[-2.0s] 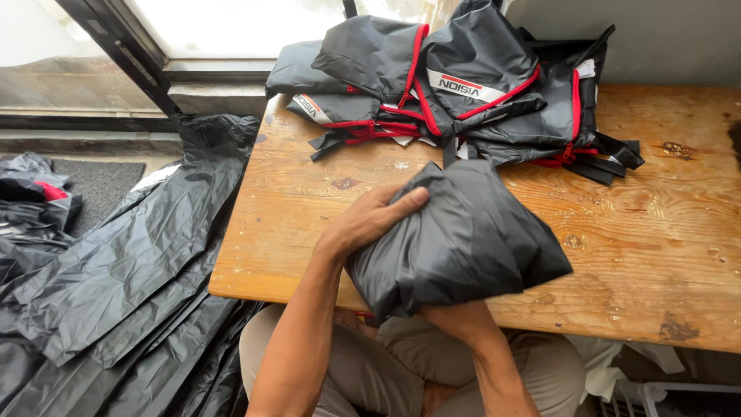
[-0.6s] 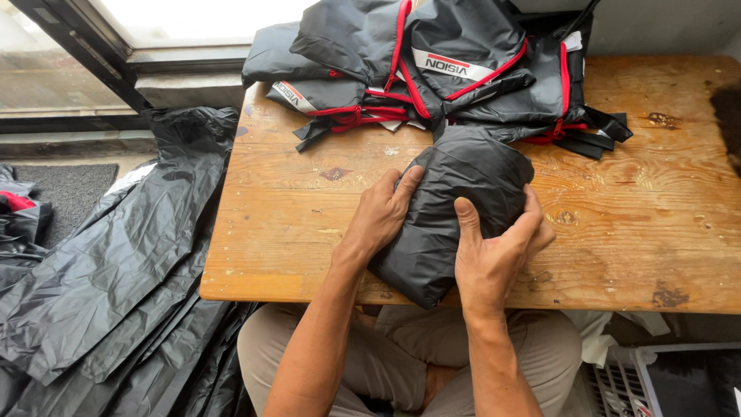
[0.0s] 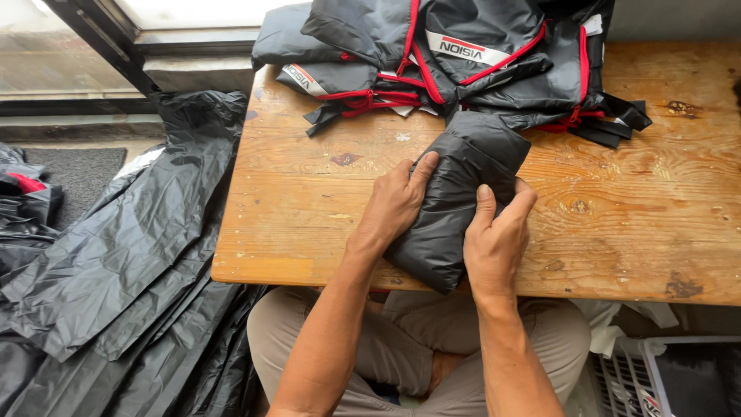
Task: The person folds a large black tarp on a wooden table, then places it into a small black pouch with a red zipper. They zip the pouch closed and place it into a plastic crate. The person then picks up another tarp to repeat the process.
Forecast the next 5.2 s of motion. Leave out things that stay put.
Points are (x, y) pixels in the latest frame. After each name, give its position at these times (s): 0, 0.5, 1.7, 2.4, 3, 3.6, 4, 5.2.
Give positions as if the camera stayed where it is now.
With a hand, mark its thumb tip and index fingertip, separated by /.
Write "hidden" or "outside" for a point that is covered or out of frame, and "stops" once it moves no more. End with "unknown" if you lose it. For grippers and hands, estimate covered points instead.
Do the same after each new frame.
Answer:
folded black tarp: (459, 199) (455, 209) (443, 213) (451, 209) (438, 211) (445, 208) (449, 206) (459, 208)
left hand: (435, 160)/(425, 189) (450, 163)/(435, 186) (451, 243)/(432, 176) (453, 242)/(432, 165) (370, 260)/(395, 213) (494, 151)/(477, 166) (507, 160)/(481, 161) (462, 57)/(461, 55)
right hand: (490, 189)/(516, 184) (464, 175)/(505, 187) (486, 184)/(509, 188) (482, 176)/(508, 187) (484, 182)/(512, 191) (491, 178)/(516, 182) (510, 166)/(522, 151) (489, 71)/(508, 46)

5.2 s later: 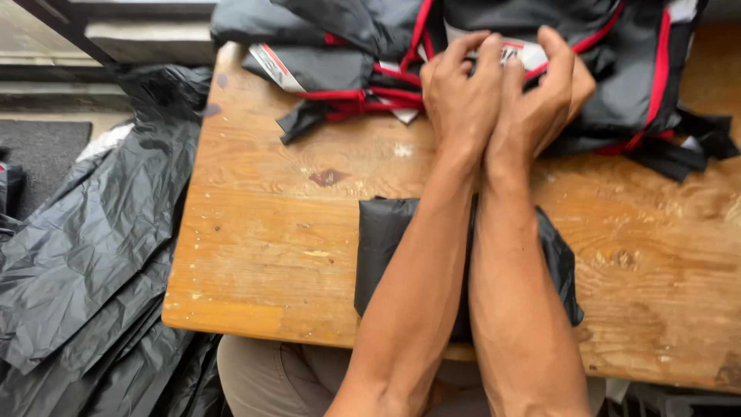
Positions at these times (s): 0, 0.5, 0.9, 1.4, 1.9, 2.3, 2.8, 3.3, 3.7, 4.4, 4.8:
folded black tarp: (465, 269) (465, 269) (459, 264) (455, 275) (452, 304) (463, 303) (461, 311) (527, 398) (478, 376) (475, 364) (479, 345)
black pouch with red zipper: (527, 21) (527, 24) (486, 17) (428, 71) (393, 155) stops
left hand: (486, 52)/(485, 45) (480, 59)/(481, 40) (464, 201)/(460, 196) (456, 226)/(454, 235) (463, 248)/(450, 258) (462, 247)/(450, 264) (470, 266)/(450, 283) outside/(499, 304) outside/(418, 368) outside/(457, 371) (424, 339)/(419, 291)
right hand: (523, 72)/(555, 37) (488, 69)/(532, 78) (525, 68)/(533, 72) (530, 87)/(543, 98) (520, 215)/(566, 203) (509, 267)/(552, 278) (483, 275)/(526, 270) outside outside outside (447, 277)/(469, 298)

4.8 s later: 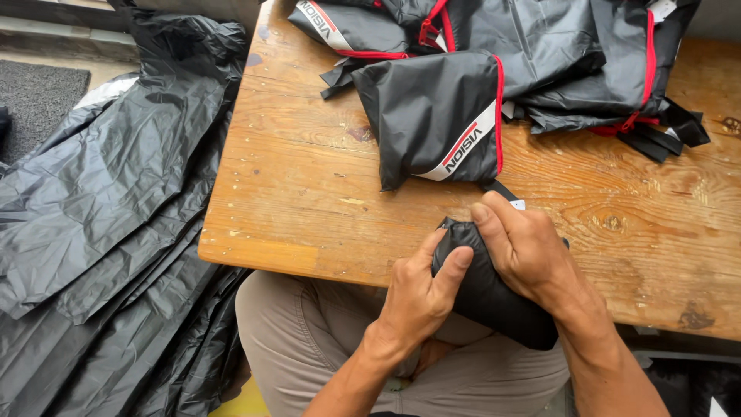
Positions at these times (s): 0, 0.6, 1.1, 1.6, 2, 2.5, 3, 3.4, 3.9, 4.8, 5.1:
folded black tarp: (498, 284) (529, 283) (505, 281) (492, 293) (488, 272) (494, 280) (525, 264) (574, 259) (533, 260) (505, 318) (498, 326)
black pouch with red zipper: (434, 118) (434, 118) (434, 118) (434, 118) (434, 118) (434, 118) (434, 118) (434, 118) (434, 97) (520, 203) (514, 229)
left hand: (467, 262)/(452, 234) (497, 233)/(489, 230) (502, 226)/(478, 250) (494, 228)/(477, 243) (477, 215)/(483, 207) (482, 218)/(490, 216) (523, 199)/(529, 194) (538, 151)/(516, 94) (455, 164)/(462, 138) (526, 314)/(495, 254) (521, 284)/(453, 202)
right hand: (481, 219)/(497, 240) (634, 248)/(632, 240) (543, 252)/(537, 249) (517, 247)/(500, 220) (504, 222)/(500, 240) (501, 244)/(496, 247) (502, 297)/(507, 269) (563, 276)/(581, 242) (537, 270)/(545, 243) (515, 287)/(568, 238) (498, 301)/(562, 256)

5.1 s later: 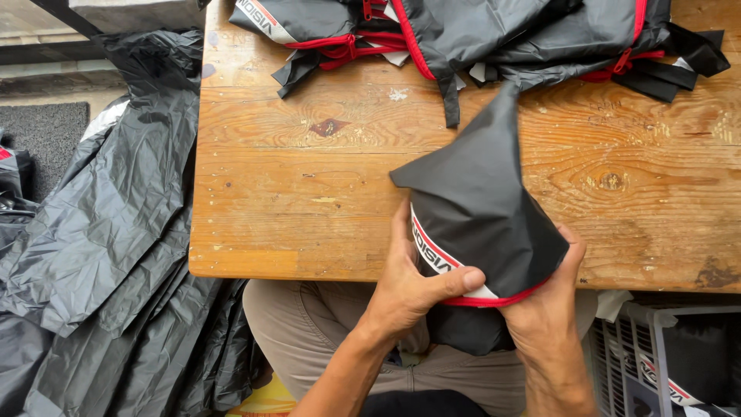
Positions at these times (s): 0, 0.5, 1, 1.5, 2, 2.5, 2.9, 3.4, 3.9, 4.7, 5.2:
black pouch with red zipper: (484, 214) (496, 227) (499, 199) (425, 219) (424, 216) (424, 221) (432, 223) (447, 228) (447, 234) (436, 240) (442, 239)
left hand: (476, 282)/(420, 192) (496, 295)/(429, 203) (490, 297)/(483, 257) (465, 231)/(469, 189) (476, 241)/(478, 190) (470, 246)/(475, 193) (472, 248)/(478, 191) (491, 256)/(499, 203) (486, 273)/(516, 238) (497, 286)/(526, 257) (495, 283)/(514, 247)
right hand: (476, 290)/(547, 232) (503, 290)/(573, 262) (523, 254)/(564, 246) (481, 276)/(477, 238) (457, 286)/(460, 258) (485, 251)/(472, 260) (454, 295)/(474, 292) (492, 324)/(509, 288) (502, 314)/(526, 278) (506, 213)/(512, 211) (527, 215)/(558, 204)

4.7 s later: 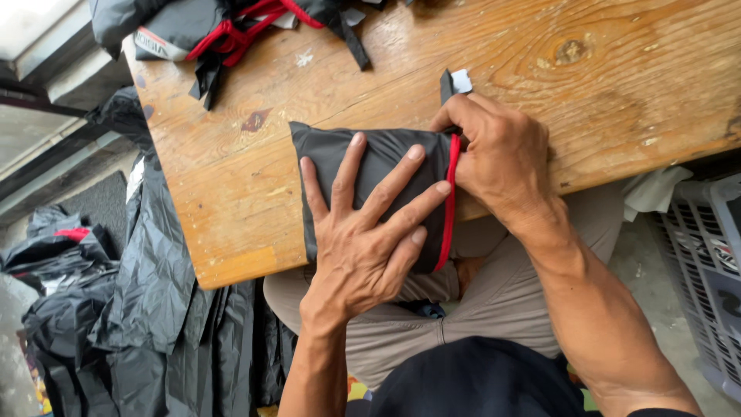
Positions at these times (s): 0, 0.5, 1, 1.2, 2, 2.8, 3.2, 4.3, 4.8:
black pouch with red zipper: (376, 197) (379, 197) (379, 193) (385, 188) (378, 180) (386, 183) (382, 187) (377, 212) (369, 215)
left hand: (424, 231)/(448, 189) (427, 227)/(436, 182) (433, 231)/(429, 198) (426, 265)/(453, 238) (430, 244)/(441, 239) (434, 243)/(442, 255) (420, 252)/(436, 265) (419, 291)/(379, 283) (391, 241)/(401, 214)
right hand: (439, 142)/(444, 139) (454, 138)/(479, 114) (428, 262)/(446, 241) (466, 246)/(458, 244) (446, 258)/(455, 244) (477, 253)/(482, 243) (474, 213)/(480, 209) (434, 225)/(432, 219) (444, 272)/(461, 227)

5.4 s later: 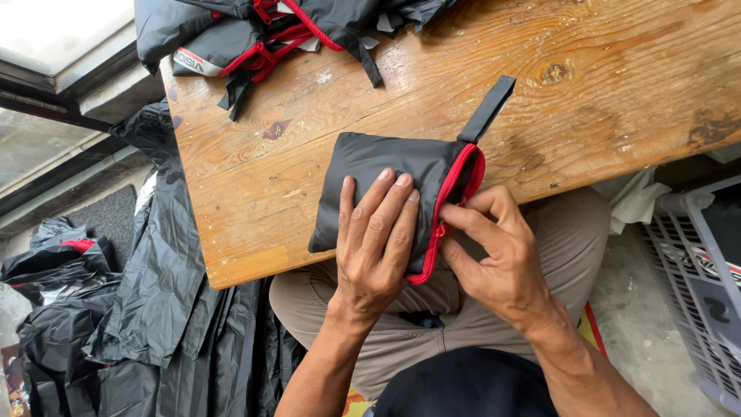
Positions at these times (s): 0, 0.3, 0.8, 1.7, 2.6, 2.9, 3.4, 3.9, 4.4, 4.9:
black pouch with red zipper: (394, 204) (397, 205) (395, 206) (411, 211) (437, 326) (409, 292) (429, 266) (431, 274) (455, 257) (429, 248)
left hand: (409, 231)/(423, 199) (429, 233)/(438, 202) (434, 233)/(445, 203) (430, 291)/(359, 217) (342, 364)/(357, 278) (352, 336)/(366, 251) (403, 316)/(380, 259) (394, 319)/(378, 258) (423, 278)/(414, 254) (406, 272)/(408, 253)
right hand: (438, 240)/(437, 218) (445, 239)/(443, 219) (464, 221)/(463, 216) (451, 212)/(496, 132) (514, 326)/(491, 301) (472, 272)/(478, 273) (443, 307)/(471, 251) (459, 315)/(478, 232) (484, 240)/(498, 229) (445, 280)/(461, 225)

